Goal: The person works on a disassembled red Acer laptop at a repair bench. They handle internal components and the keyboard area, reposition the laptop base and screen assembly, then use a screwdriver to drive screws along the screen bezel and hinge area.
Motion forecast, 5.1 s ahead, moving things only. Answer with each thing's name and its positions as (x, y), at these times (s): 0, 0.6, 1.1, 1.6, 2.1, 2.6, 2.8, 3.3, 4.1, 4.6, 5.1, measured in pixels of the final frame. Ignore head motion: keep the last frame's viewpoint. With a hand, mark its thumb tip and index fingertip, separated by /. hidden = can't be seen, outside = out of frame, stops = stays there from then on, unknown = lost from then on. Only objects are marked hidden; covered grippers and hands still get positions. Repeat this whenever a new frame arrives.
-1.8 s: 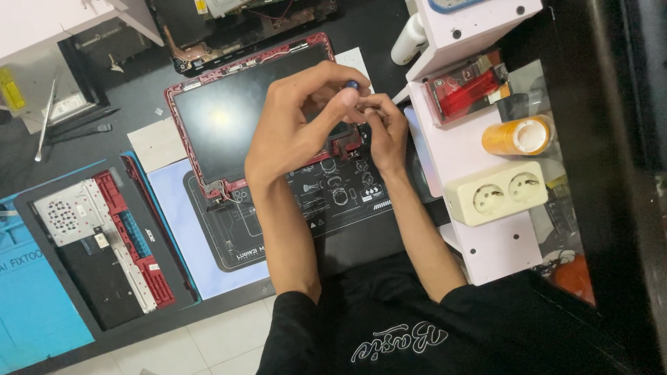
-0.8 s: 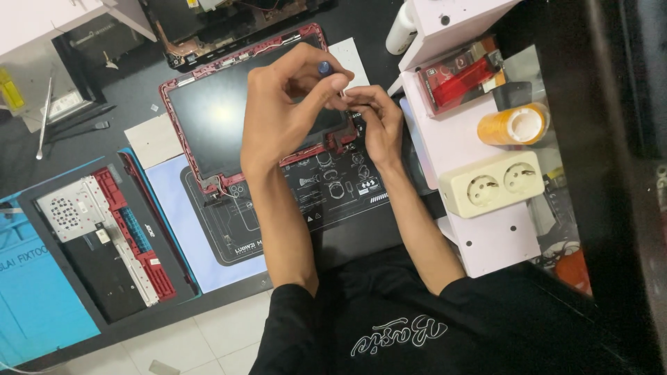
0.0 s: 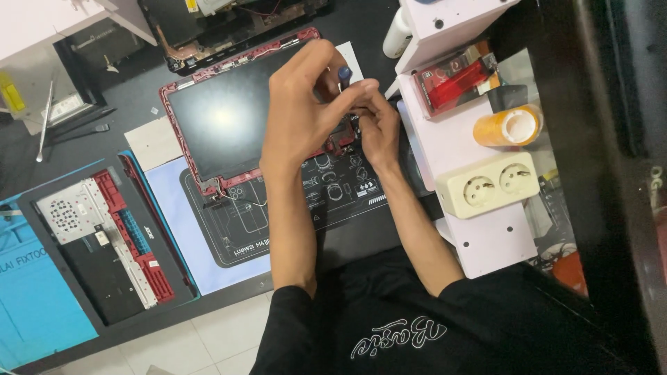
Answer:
blue-capped black screwdriver: (344, 83) (345, 84) (328, 76) (291, 74) (291, 78) (296, 78) (297, 83) (326, 86) (333, 107) (337, 110) (340, 109)
left hand: (373, 80)/(334, 75) (362, 94)/(348, 82) (357, 80)/(335, 74) (290, 51)/(283, 59) (254, 46)/(268, 57) (273, 47)/(283, 58) (271, 50)/(282, 58) (334, 77)/(331, 76) (334, 87)/(328, 90) (338, 96)/(333, 96) (344, 98)/(337, 95)
right hand: (364, 119)/(349, 93) (361, 114)/(352, 98) (360, 118)/(348, 99) (345, 108)/(344, 97) (354, 102)/(351, 99) (348, 105)/(343, 101) (354, 101)/(343, 94) (375, 91)/(350, 93) (368, 104)/(358, 90) (363, 149)/(354, 124) (361, 152)/(354, 124)

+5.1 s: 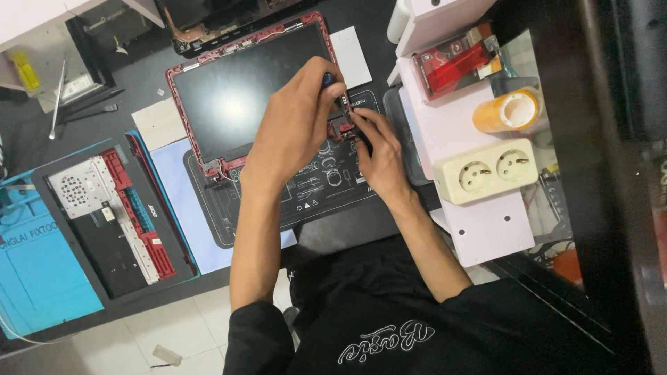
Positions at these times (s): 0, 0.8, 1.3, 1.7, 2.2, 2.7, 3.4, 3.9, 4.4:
left hand: (340, 84)/(332, 81) (364, 104)/(351, 97) (347, 115)/(347, 113) (349, 116)/(353, 102) (365, 111)/(360, 104) (343, 112)/(343, 107) (348, 118)/(342, 114) (353, 114)/(348, 119) (357, 107)/(358, 99)
right hand: (361, 142)/(354, 113) (358, 142)/(355, 121) (359, 138)/(357, 123) stops

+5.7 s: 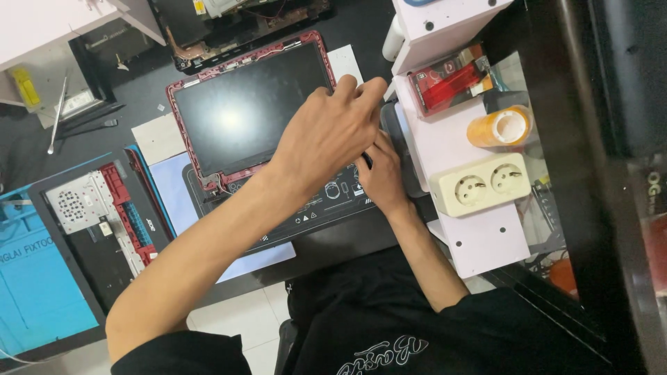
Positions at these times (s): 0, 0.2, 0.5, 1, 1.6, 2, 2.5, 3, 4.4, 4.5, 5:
blue-capped black screwdriver: hidden hidden hidden hidden hidden (284, 135) (284, 161) (288, 169) (282, 144) (283, 144) (295, 139)
left hand: (357, 118)/(349, 109) (354, 120)/(347, 114) (350, 128)/(350, 125) (341, 129)/(333, 128) (328, 121)/(320, 120) (283, 137)/(268, 136) (276, 165)/(269, 161) (283, 173)/(277, 170) (276, 150)/(271, 144) (278, 150)/(272, 145) (284, 152)/(287, 144)
right hand: (353, 153)/(353, 134) (353, 153)/(354, 141) (349, 152)/(353, 128) (351, 152)/(351, 133) (350, 153)/(349, 131) (362, 149)/(350, 128) (356, 145)/(352, 142) (354, 150)/(347, 149) (334, 163)/(337, 133) (336, 163)/(337, 133) (340, 160)/(335, 132)

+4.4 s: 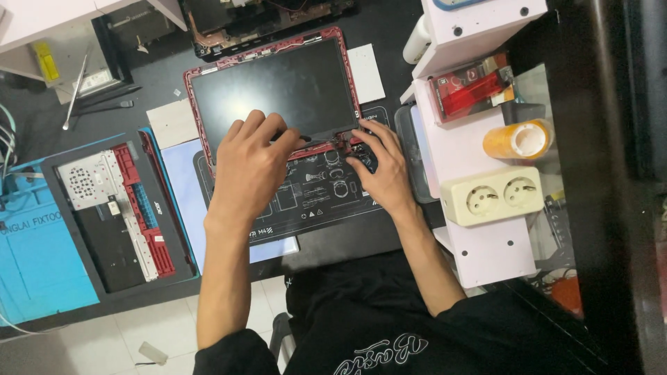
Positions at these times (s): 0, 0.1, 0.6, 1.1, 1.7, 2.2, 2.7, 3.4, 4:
blue-capped black screwdriver: (302, 139) (304, 138) (316, 134) hidden hidden hidden hidden hidden hidden
left hand: (296, 144)/(292, 138) (298, 144)/(293, 138) (304, 146)/(308, 138) (347, 134)/(347, 131) (352, 132)/(348, 137) (357, 120)/(350, 122) (348, 128)/(351, 115) (350, 136)/(351, 126) (354, 137)/(351, 138)

